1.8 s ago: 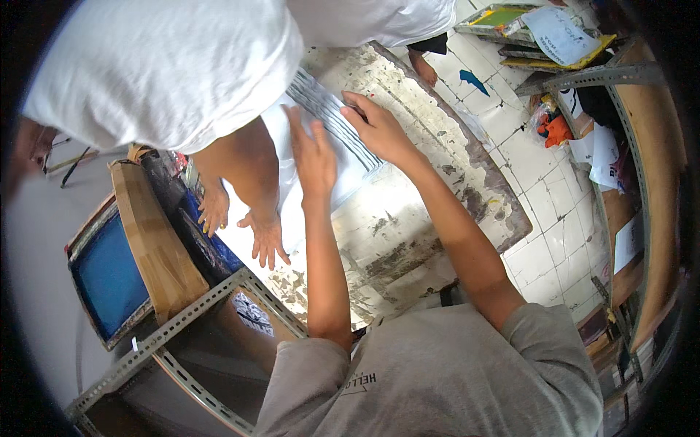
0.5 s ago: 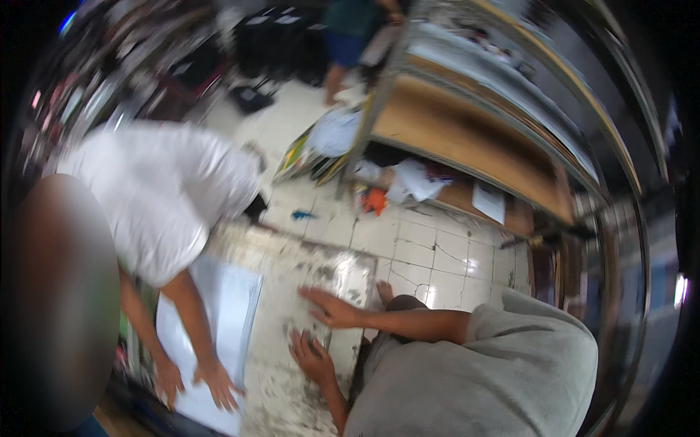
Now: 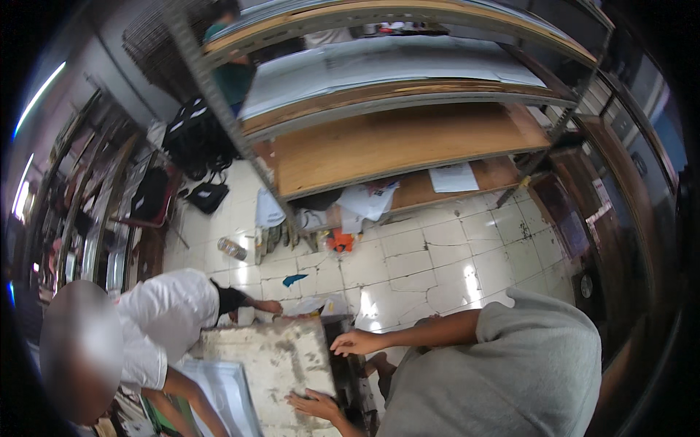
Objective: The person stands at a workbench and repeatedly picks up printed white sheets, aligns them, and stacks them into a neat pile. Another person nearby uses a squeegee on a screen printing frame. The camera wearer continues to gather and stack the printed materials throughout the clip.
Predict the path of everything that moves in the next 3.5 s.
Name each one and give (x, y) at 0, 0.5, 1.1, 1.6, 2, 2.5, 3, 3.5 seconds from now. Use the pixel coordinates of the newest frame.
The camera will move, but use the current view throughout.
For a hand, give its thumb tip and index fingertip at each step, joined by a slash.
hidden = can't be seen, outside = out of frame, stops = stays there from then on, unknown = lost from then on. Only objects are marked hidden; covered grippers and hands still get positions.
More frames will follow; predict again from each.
bundle of white printed plastic sheets: (509, 68) (509, 68) (509, 68) (509, 68) (511, 70) (565, 112) (549, 208) (476, 308)
left hand: (305, 390)/(292, 392) (389, 328)/(382, 337) (399, 256)/(395, 261) (466, 211)/(457, 218) (523, 154)/(513, 161) (537, 119)/(527, 121) (537, 197)/(520, 196) (455, 339)/(436, 337)
right hand: (338, 351)/(333, 350) (537, 160)/(535, 157) (522, 64)/(528, 62) (503, 58)/(506, 58) (516, 70)/(516, 73) (551, 116)/(541, 118) (550, 159)/(541, 159) (470, 218)/(456, 215)

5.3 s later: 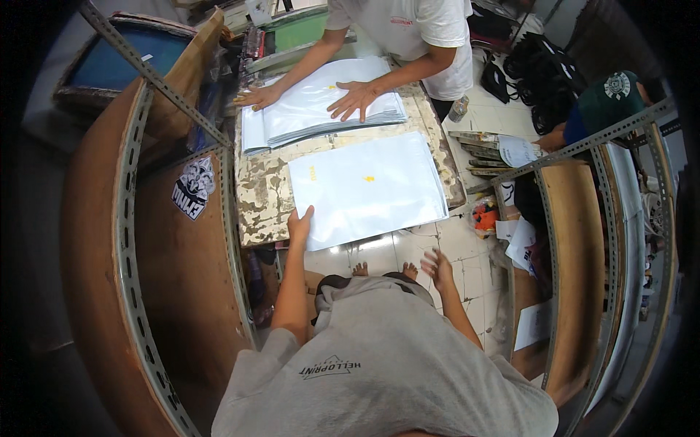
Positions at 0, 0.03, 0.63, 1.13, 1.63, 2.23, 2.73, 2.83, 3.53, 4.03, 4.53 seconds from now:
bundle of white printed plastic sheets: (628, 316) (628, 316) (628, 316) (628, 316) (610, 370) (596, 389) (567, 382) (555, 371) (480, 235) (366, 191) (375, 186)
left hand: (311, 206)/(307, 206) (312, 205)/(307, 204) (309, 204)/(301, 204) (301, 184)/(276, 177) (412, 235)/(395, 221) (553, 372)/(551, 363) (557, 373)/(557, 365) (552, 366)/(552, 358) (475, 236)/(452, 208) (304, 199)/(301, 198) (293, 202)/(278, 196)
right hand: (439, 246)/(432, 244) (438, 257)/(432, 255) (434, 337)/(430, 339) (463, 324)/(462, 323) (595, 395)/(590, 408) (571, 412)/(570, 407) (550, 409)/(543, 401) (543, 395)/(536, 388) (491, 278)/(484, 269) (434, 196)/(440, 190) (449, 217)/(458, 210)

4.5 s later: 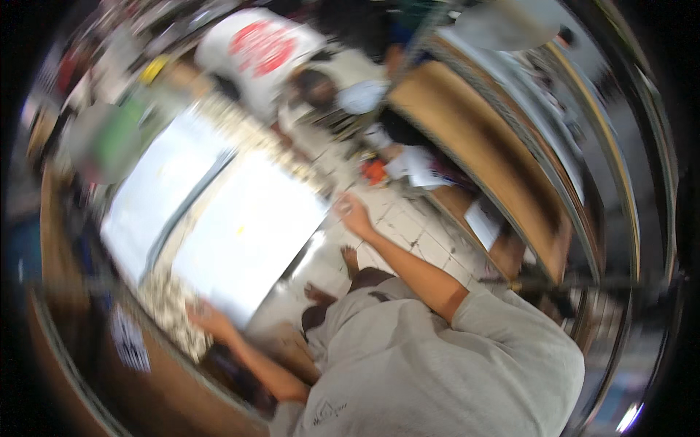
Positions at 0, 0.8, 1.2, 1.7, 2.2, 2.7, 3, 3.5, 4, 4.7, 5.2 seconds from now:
bundle of white printed plastic sheets: (578, 162) (578, 162) (576, 160) (577, 184) (561, 212) (446, 234) (311, 232) (247, 240) (253, 235) stops
bundle of white printed plastic sheets: (537, 106) (537, 106) (537, 106) (537, 106) (537, 106) (537, 106) (537, 106) (537, 106) (537, 106) (517, 98) (530, 119)
left hand: (202, 297)/(189, 300) (339, 230)/(327, 224) (436, 215)/(428, 209) (558, 205)/(545, 206) (534, 218)/(522, 197) (404, 243)/(379, 230) (264, 283)/(242, 276) (217, 285)/(202, 283) (202, 287)/(179, 293) (314, 214)/(289, 208) (491, 175)/(478, 172)
right hand: (338, 207)/(342, 195) (572, 184)/(575, 192) (577, 173)/(574, 171) (577, 199)/(573, 200) (562, 244)/(555, 242) (475, 215)/(469, 206) (371, 209)/(368, 195) (293, 227)/(297, 213) (366, 219)/(364, 215) (539, 121)/(537, 122) (547, 134)/(543, 138)

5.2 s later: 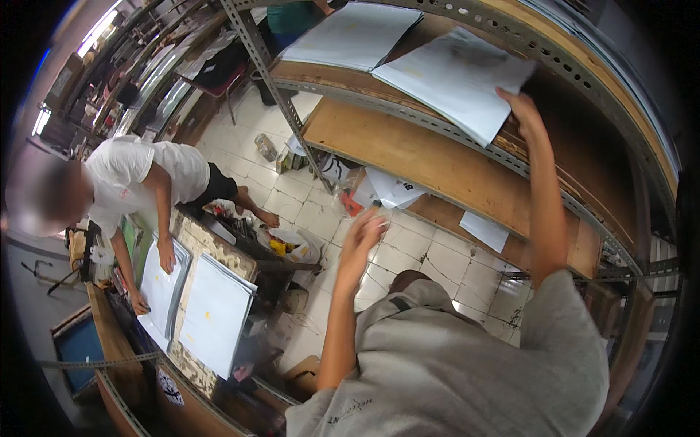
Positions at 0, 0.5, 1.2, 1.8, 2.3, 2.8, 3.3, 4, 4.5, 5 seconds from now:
bundle of white printed plastic sheets: (459, 82) (460, 170) (227, 306) (226, 311) (223, 314) (223, 314) (223, 314) (223, 314) (223, 314) hidden
bundle of white printed plastic sheets: (352, 36) (352, 36) (352, 36) (352, 36) (352, 36) (362, 36) (359, 38) (363, 173) (231, 289) (212, 316)
left hand: (370, 222)/(373, 212) (417, 197)/(406, 180) (213, 349)/(210, 343) (218, 348)/(214, 346) (209, 354)/(201, 355) (207, 338)/(199, 338) (251, 287)/(243, 281) (328, 205)/(327, 193) (219, 317)/(215, 308) (213, 346)/(205, 342)
right hand: (497, 90)/(499, 97) (522, 196)/(515, 191) (251, 291)/(256, 276) (245, 296)/(250, 286) (301, 210)/(303, 206) (391, 52)/(407, 50) (396, 43)/(404, 46) (425, 193)/(422, 185) (273, 265)/(275, 254) (238, 302)/(240, 292)

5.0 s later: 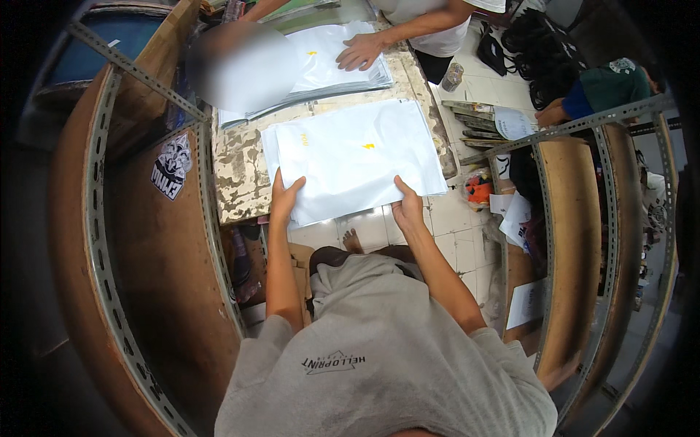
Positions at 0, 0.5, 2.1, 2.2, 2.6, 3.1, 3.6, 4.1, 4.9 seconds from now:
bundle of white printed plastic sheets: hidden hidden hidden hidden (600, 420) (538, 376) (502, 285) (517, 253) (352, 162)
left hand: (304, 179)/(289, 165) (287, 187)/(266, 175) (548, 272)/(552, 256) (555, 302)/(559, 288) (589, 417)/(583, 412) (545, 383)/(555, 375) (512, 289)/(507, 269) (513, 264)/(516, 233) (286, 182)/(273, 174)
right hand: (397, 177)/(400, 169) (392, 195)/(387, 194) unknown

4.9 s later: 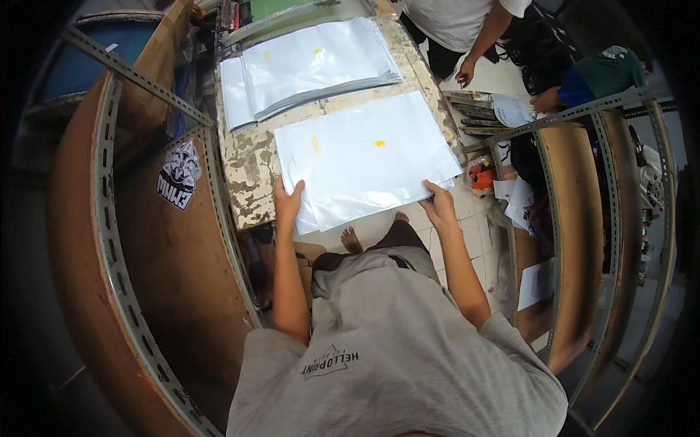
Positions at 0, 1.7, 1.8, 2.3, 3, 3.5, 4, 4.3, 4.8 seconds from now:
bundle of white printed plastic sheets: (366, 158) (362, 168) (362, 167) (359, 126) (397, 161) (400, 159) (463, 159) (531, 140) (528, 120)
left hand: (302, 183)/(286, 175) (308, 181)/(304, 185) (308, 181)/(303, 185) (304, 176)/(291, 177) (347, 175)/(330, 176) (347, 172)/(329, 177) (405, 170)/(384, 172) (457, 158)/(455, 156) (446, 151)/(441, 143)
right hand: (429, 183)/(432, 176) (418, 151)/(425, 147) (419, 152)/(426, 148) (421, 143)/(430, 134) (451, 149)/(455, 147) (454, 149)/(456, 148) (508, 149)/(510, 143) (574, 127)/(581, 110) (594, 98)/(597, 90)

